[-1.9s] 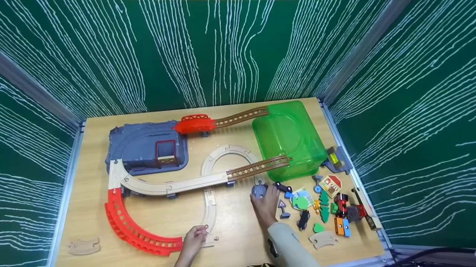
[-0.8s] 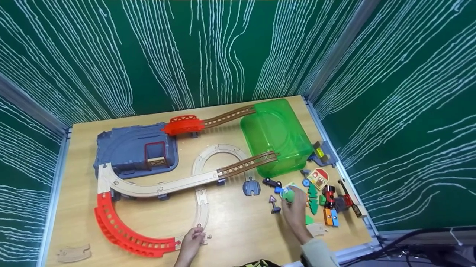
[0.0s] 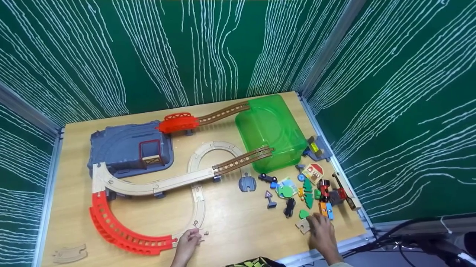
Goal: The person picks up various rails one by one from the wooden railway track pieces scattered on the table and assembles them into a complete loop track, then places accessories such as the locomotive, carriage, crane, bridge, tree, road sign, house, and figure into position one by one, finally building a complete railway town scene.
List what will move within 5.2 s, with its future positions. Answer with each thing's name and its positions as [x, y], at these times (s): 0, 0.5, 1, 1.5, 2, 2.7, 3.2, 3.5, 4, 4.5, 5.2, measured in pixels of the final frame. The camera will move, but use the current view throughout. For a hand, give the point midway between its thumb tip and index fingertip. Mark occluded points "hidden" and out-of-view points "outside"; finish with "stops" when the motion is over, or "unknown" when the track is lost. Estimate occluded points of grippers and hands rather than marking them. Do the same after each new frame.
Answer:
short curved wooden track piece: [305, 225] [304, 225] [303, 219] [288, 201] [249, 205] [234, 204] [246, 203] [249, 202] [248, 201] [248, 201] hidden
left hand: [208, 231] [208, 230] [207, 230] [208, 226] [243, 207] [244, 213] [252, 209] [253, 204] [253, 205] [253, 204] [218, 209]
right hand: [320, 221] [318, 218] [317, 217] [299, 197] [258, 198] [256, 193] [259, 197] [262, 196] [262, 195] [263, 194] [253, 189]

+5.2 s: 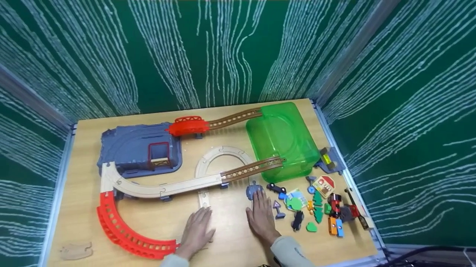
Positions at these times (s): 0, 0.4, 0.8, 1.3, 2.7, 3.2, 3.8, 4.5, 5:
short curved wooden track piece: [76, 251] [76, 251] [76, 251] [76, 251] hidden hidden hidden [166, 200] [228, 200]
left hand: [224, 218] [214, 234] [214, 231] [213, 230] unknown

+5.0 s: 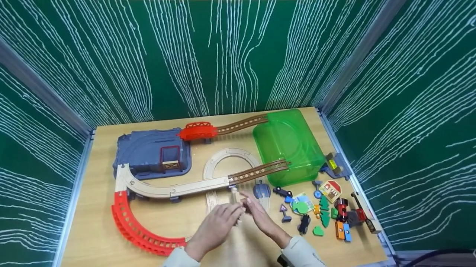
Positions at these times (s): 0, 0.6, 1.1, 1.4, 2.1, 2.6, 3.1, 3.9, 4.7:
short curved wooden track piece: [236, 197] [247, 214] [254, 225] stops
left hand: [246, 212] [249, 217] [262, 224] [263, 226] [262, 227] [262, 225] [264, 226] [263, 228] [216, 226]
right hand: [253, 195] [261, 208] [271, 215] [273, 218] [273, 220] [273, 220] [275, 218] [282, 212] [344, 160]

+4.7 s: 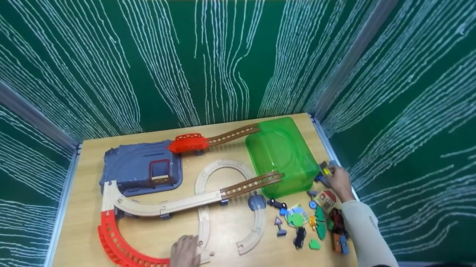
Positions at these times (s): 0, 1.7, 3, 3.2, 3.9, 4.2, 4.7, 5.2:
grey and yellow crane track piece: [328, 172] [340, 165] [300, 180] [284, 192] [229, 244] [225, 253] [225, 257] [224, 258]
left hand: [208, 244] [192, 252] [195, 258] [195, 257] [194, 257] [195, 257] [195, 257] [228, 259]
right hand: [338, 170] [355, 171] [322, 186] [307, 198] [255, 244] [250, 253] [246, 258] [244, 261]

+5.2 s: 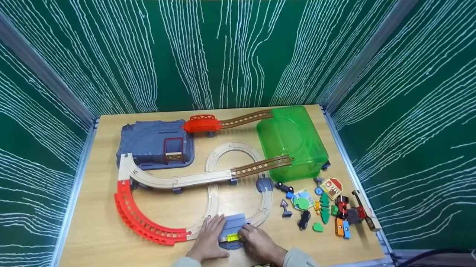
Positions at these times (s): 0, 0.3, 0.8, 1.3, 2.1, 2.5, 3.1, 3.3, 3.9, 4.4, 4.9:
short curved wooden track piece: [257, 219] [257, 219] [253, 223] [252, 222] [252, 223] [253, 222] [256, 224] [255, 224] [252, 223] stops
right hand: [251, 236] [257, 222] [263, 219] [258, 220] [258, 218] [258, 219] [262, 223] [262, 222] [257, 222] stops

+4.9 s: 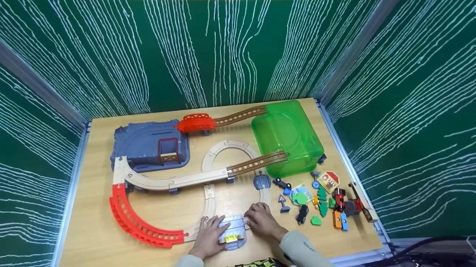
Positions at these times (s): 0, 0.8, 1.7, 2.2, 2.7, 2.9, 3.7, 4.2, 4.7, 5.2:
short curved wooden track piece: [247, 221] [257, 217] stops
blue and black toy train car: [321, 159] [321, 159] [321, 159] [322, 157] [324, 150] [324, 150] [337, 157] [331, 154] [300, 157] [262, 180]
left hand: [239, 234] [235, 234] [205, 225] [203, 226] unknown
right hand: [255, 217] [297, 191] [335, 156] [332, 151] [329, 154] [330, 152] [347, 155] [342, 152] [311, 156] [273, 176]

